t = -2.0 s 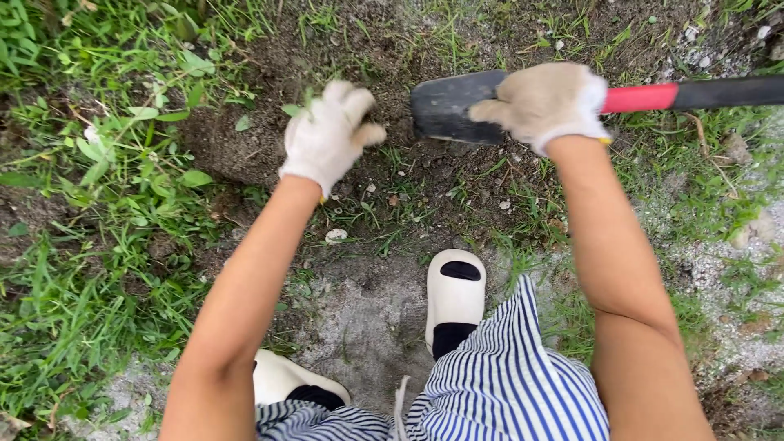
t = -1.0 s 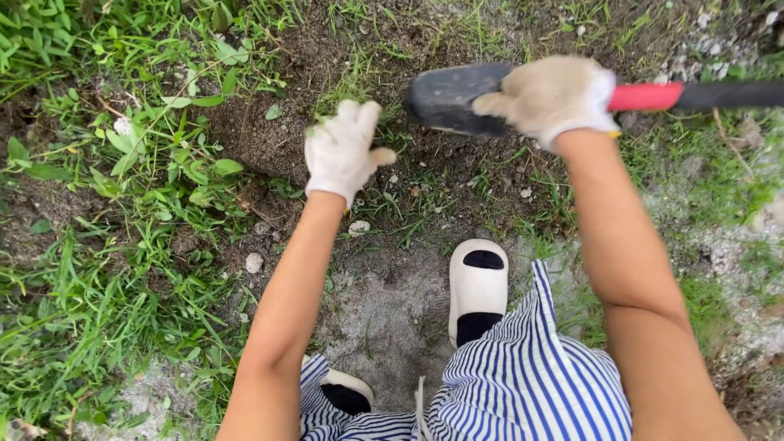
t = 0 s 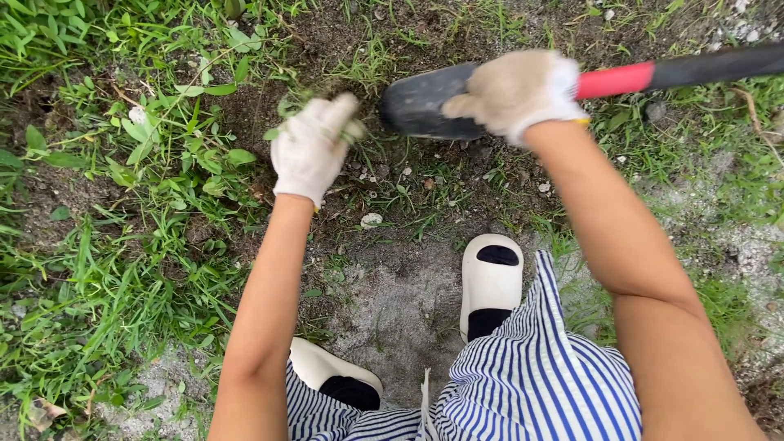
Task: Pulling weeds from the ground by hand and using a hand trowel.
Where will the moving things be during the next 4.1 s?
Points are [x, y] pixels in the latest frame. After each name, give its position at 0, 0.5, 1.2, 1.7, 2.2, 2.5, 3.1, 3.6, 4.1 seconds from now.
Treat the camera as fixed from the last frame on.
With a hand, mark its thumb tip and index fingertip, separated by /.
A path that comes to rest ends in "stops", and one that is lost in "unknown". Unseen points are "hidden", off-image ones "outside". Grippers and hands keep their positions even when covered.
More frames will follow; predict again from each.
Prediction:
hand trowel with red and black handle: [581, 86] [622, 87] [698, 59] [697, 51] [728, 52] [625, 84] [654, 86] [692, 67] [765, 11]
clump of thin grass with roots: [306, 113] [335, 119] [383, 103] [320, 42] [430, 183] [428, 191] stops
left hand: [337, 113]/[353, 103] [347, 117]/[352, 113] [397, 106]/[399, 107] [349, 44]/[354, 44] [436, 158]/[426, 114] [434, 47]/[419, 0] [407, 44]/[417, 38] [537, 55]/outside [550, 64]/outside
right hand: [443, 117]/[488, 118] [475, 127]/[522, 123] [512, 69]/[567, 67] [519, 69]/[571, 72] [556, 68]/[600, 59] [500, 51]/[540, 71] [521, 64]/[552, 70] [560, 47]/[600, 62] outside/[636, 14]

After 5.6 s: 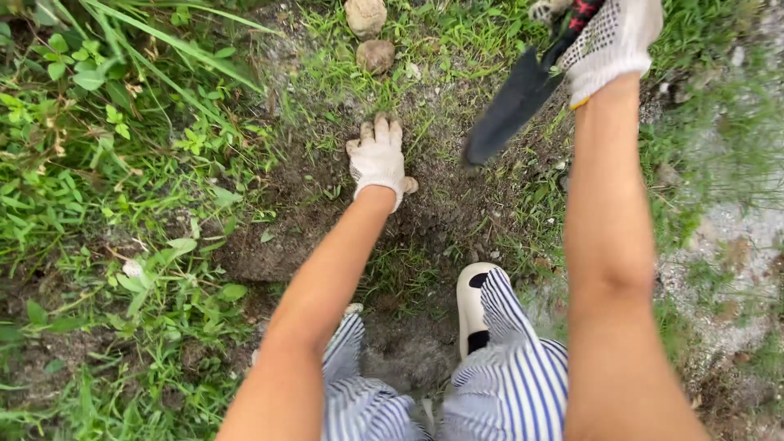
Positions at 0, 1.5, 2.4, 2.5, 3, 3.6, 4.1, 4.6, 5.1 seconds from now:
hand trowel with red and black handle: hidden [646, 41] [636, 73] [692, 63] [692, 66] [729, 85] [723, 77] [735, 94] [724, 82]
left hand: [414, 192]/[390, 119] [409, 136]/[404, 138] [462, 162]/[459, 141] [452, 153]/[448, 151] [477, 118]/[457, 82] [463, 120]/[462, 121] [490, 58]/[488, 47] [498, 39]/[475, 58] [482, 81]/[473, 98]

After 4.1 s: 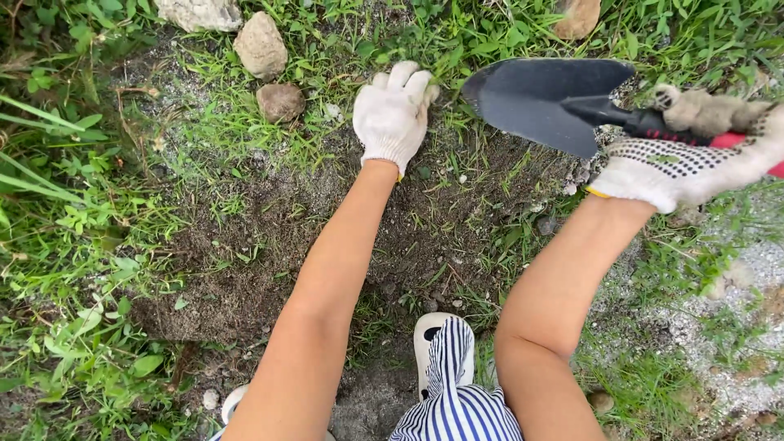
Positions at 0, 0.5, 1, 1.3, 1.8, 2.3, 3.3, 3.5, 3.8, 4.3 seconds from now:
hand trowel with red and black handle: [729, 140] [755, 154] [734, 143] [688, 137] [681, 135] [667, 115] [668, 108] [534, 67] [668, 79] [600, 101]
tuft of small green weeds: hidden hidden hidden hidden hidden hidden hidden [339, 43] [367, 41] [341, 225]
left hand: [428, 92]/[425, 78] [436, 68]/[415, 88] [413, 126]/[409, 142] [444, 138]/[418, 100] [461, 105]/[435, 112] [448, 98]/[436, 109] [361, 145]/[372, 157] [353, 84]/[337, 55] [368, 60]/[344, 54] [336, 201]/[315, 201]
right hand: [749, 94]/[693, 117] outside/[748, 135] [778, 123]/[738, 126] [733, 99]/[687, 122] [734, 93]/[688, 111] [707, 75]/[663, 105] [678, 60]/[638, 90] [554, 19]/[525, 45] [698, 35]/[652, 67] [598, 51]/[569, 88]

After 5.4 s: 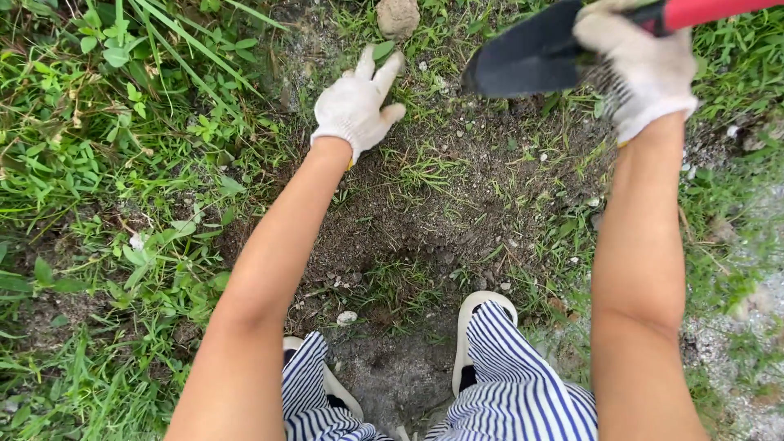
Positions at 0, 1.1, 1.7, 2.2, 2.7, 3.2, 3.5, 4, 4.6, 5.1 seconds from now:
hand trowel with red and black handle: [680, 12] [588, 26] [506, 47] [483, 52] [430, 68] [516, 76] [521, 93] [311, 198] [177, 208] [171, 238]
bunch of leafy weeds: hidden hidden hidden hidden hidden hidden hidden [164, 253] [185, 288] [245, 270]
left hand: [401, 110]/[394, 57] [347, 148]/[353, 150] [345, 96]/[342, 86] [334, 125]/[342, 139] [333, 191]/[307, 152] [391, 175]/[366, 170] [388, 185]/[398, 170] [233, 276]/[211, 253] [160, 273]/[108, 259] [210, 316]/[214, 312]
right hand: [577, 31]/[591, 15] [502, 37]/[520, 25] [440, 57]/[460, 36] [422, 70]/[431, 54] [390, 104]/[389, 89] [459, 116]/[464, 94] [458, 129]/[462, 109] [264, 233]/[260, 213] [158, 252]/[158, 237] [147, 270]/[140, 257]

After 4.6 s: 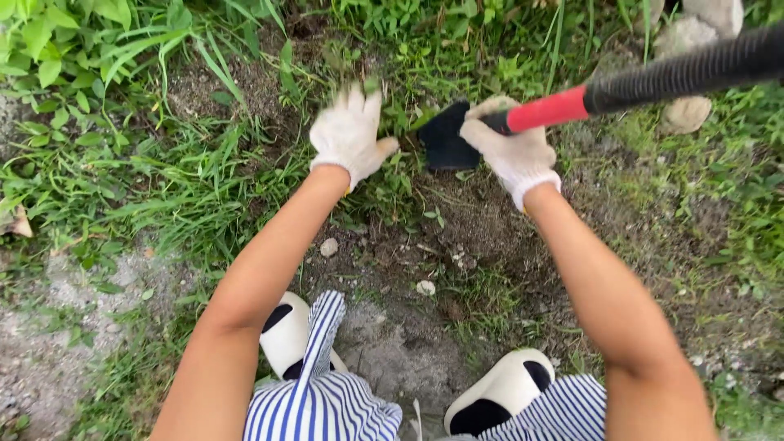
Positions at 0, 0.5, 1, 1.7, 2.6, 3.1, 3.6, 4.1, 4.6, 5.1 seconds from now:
hand trowel with red and black handle: [527, 116] [477, 129] [396, 108] [365, 53] [287, 12] [257, 6] outside outside outside outside
bunch of leafy weeds: [394, 165] [396, 185] [348, 187] stops
clump of long-bladed grass: [178, 43] [178, 43] [178, 43] [156, 44] [168, 22] [146, 31] [91, 57] [106, 154] stops
left hand: [388, 138]/[372, 95] [361, 199]/[358, 198] [295, 89]/[290, 76] [275, 133]/[256, 122] [222, 44]/[214, 59] [208, 56]/[205, 75] [145, 80]/[142, 102] [222, 88]/[198, 68] [217, 29]/[221, 30] [228, 35]/[224, 31]
right hand: [463, 131]/[472, 120] [420, 132]/[428, 120] [350, 111]/[354, 99] [307, 54]/[314, 41] [236, 6]/outside [224, 5]/outside outside outside outside outside

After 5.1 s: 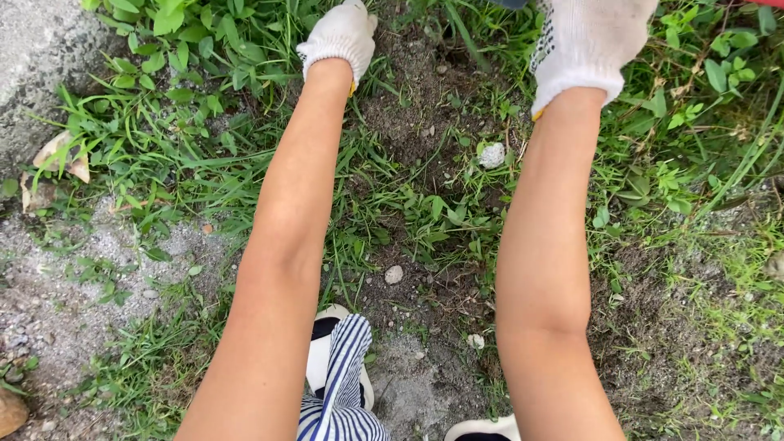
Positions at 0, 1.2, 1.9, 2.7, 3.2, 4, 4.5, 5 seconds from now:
hand trowel with red and black handle: [750, 2] [415, 21] [417, 5] outside [426, 86] [584, 174] [617, 258] [622, 279]
grassy weeds with soil-covered roots: [368, 10] [271, 104] [327, 24] [273, 15] [268, 35] [246, 154] [333, 196] [302, 210]
left hand: [366, 28]/[359, 19] [263, 127]/[249, 130] [320, 36]/[319, 32] [288, 43]/[272, 25] [292, 50]/[283, 42] [304, 174]/[278, 158] [308, 214]/[310, 206] [385, 255]/[354, 224]
right hand: outside [377, 1]/outside outside outside [417, 76]/[428, 54] [574, 166]/[593, 146] [562, 265]/[570, 239] [573, 290]/[572, 264]

